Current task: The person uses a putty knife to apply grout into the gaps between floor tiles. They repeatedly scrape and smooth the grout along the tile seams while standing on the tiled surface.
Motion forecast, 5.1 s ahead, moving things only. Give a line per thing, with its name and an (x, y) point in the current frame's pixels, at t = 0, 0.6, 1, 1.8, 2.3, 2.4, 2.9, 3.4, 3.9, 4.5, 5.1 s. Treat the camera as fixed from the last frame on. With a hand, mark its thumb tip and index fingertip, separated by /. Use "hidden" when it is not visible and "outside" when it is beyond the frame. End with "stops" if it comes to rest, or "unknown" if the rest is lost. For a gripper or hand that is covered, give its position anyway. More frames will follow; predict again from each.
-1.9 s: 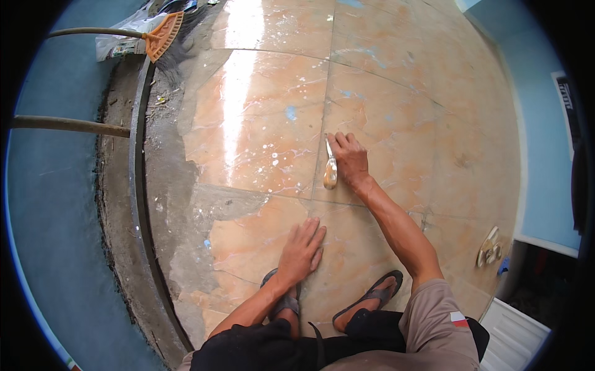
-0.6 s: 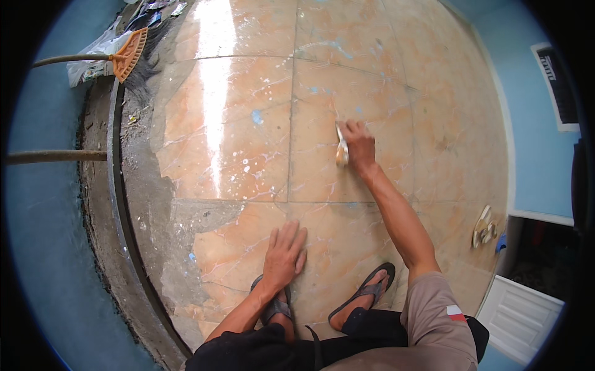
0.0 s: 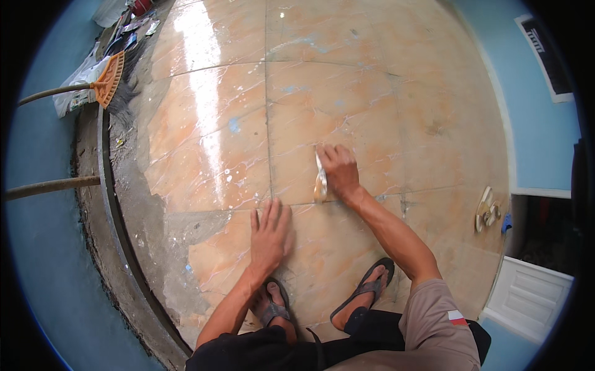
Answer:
wooden-handled putty knife: (321, 176) (349, 156) (360, 137) (346, 129) (345, 162) (353, 133) (341, 129) (330, 154) (333, 116) (431, 138) (406, 115)
left hand: (292, 232)/(287, 207) (284, 193)/(275, 164) (290, 193)/(279, 164) (289, 193)/(277, 164) (289, 194)/(277, 165) (290, 193)/(278, 164) (287, 192)/(276, 164) (284, 192)/(274, 165) (288, 187)/(277, 162) (287, 189)/(277, 161) (269, 192)/(276, 155)
right hand: (328, 156)/(322, 142) (350, 147)/(346, 136) (361, 139)/(356, 126) (349, 128)/(344, 119) (348, 142)/(343, 134) (353, 129)/(349, 121) (345, 127)/(341, 119) (339, 143)/(335, 135) (344, 123)/(344, 123) (410, 138)/(405, 144) (391, 110)/(388, 116)

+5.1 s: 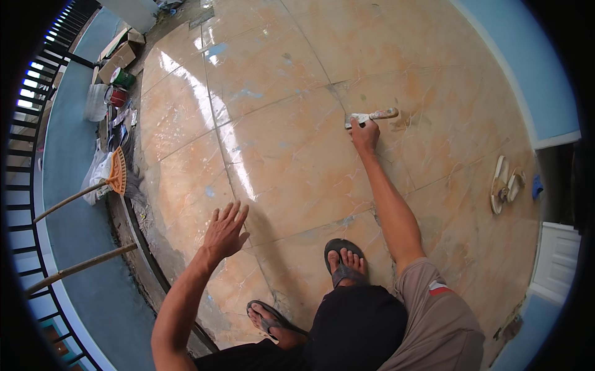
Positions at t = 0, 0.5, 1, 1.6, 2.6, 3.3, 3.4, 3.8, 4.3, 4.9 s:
wooden-handled putty knife: (370, 117) (367, 98) (362, 98) (366, 98) (444, 123) (406, 97) (395, 99) (398, 100) (403, 97) (397, 87)
left hand: (249, 235)/(247, 205) (294, 204)/(273, 186) (294, 204)/(273, 187) stops
right hand: (351, 119)/(353, 124) (348, 102)/(352, 106) (344, 105)/(347, 110) (346, 106)/(347, 112) (424, 114)/(422, 118) (388, 101)/(390, 105) (380, 105)/(382, 109) (382, 105)/(384, 109) (385, 100)/(388, 105) (376, 89)/(378, 95)

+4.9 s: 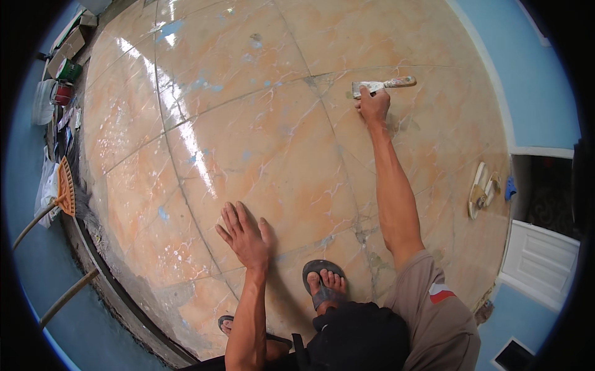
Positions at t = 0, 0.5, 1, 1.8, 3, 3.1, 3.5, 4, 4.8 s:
wooden-handled putty knife: (383, 84) (353, 84) (342, 81) (332, 72) (315, 86) (326, 74) (323, 76) (328, 68) (339, 87)
right hand: (359, 84)/(359, 91) (327, 88)/(328, 93) (317, 88)/(319, 93) (308, 79)/(310, 86) (302, 92)/(305, 98) (306, 85)/(309, 90) (308, 86)/(312, 91) (309, 82)/(314, 85) (319, 97)/(322, 102)

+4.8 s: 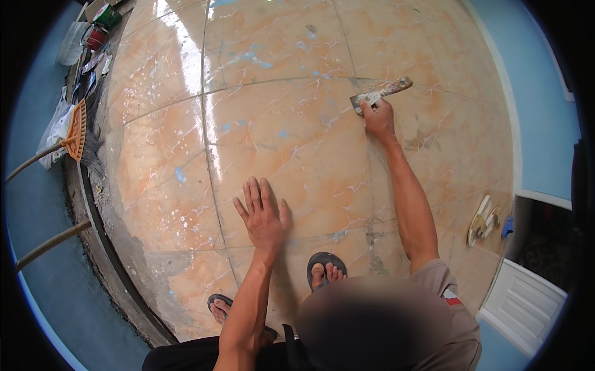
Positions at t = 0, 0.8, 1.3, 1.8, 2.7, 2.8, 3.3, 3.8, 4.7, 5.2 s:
wooden-handled putty knife: (380, 95) (374, 100) (385, 111) (381, 103) (368, 87) (363, 94) (371, 92) (370, 95) (368, 108) (358, 119)
right hand: (360, 99)/(361, 104) (353, 106)/(356, 112) (361, 110)/(362, 116) (357, 104)/(357, 109) (343, 94)/(343, 102) (343, 94)/(344, 102) (348, 96)/(348, 104) (346, 100)/(346, 108) (339, 115)/(339, 121) (334, 127)/(336, 134)

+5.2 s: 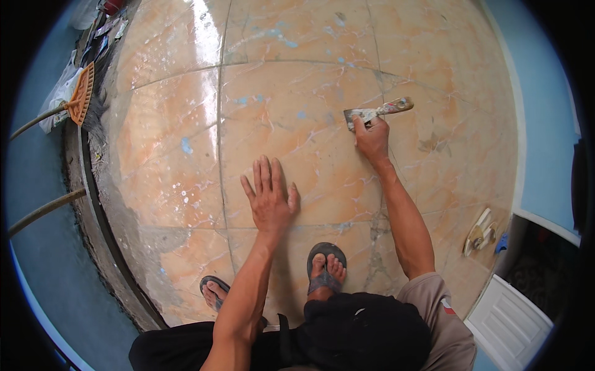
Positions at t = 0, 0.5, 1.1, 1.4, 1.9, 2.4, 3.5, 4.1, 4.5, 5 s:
wooden-handled putty knife: (377, 112) (370, 113) (385, 119) (384, 115) (382, 119) (382, 142) (346, 146) (360, 102) (366, 93) (353, 115)
right hand: (352, 116)/(352, 124) (350, 117)/(351, 124) (357, 116)/(354, 126) (356, 113)/(354, 120) (354, 117)/(351, 125) (358, 137)/(359, 132) (345, 135)/(334, 121) (356, 100)/(348, 87) (362, 93)/(351, 82) (350, 103)/(340, 95)

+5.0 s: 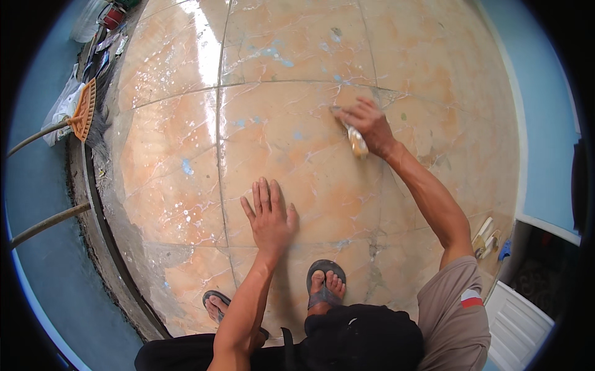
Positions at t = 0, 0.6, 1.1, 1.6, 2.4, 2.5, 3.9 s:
wooden-handled putty knife: (352, 133) (358, 135) (367, 110) (375, 99) (338, 157) (334, 164) (346, 102)
right hand: (349, 121)/(339, 113) (359, 116)/(348, 106) (369, 110)/(357, 99) (368, 106)/(360, 95) (353, 130)/(343, 118) (345, 136)/(334, 126) (343, 107)/(333, 98)

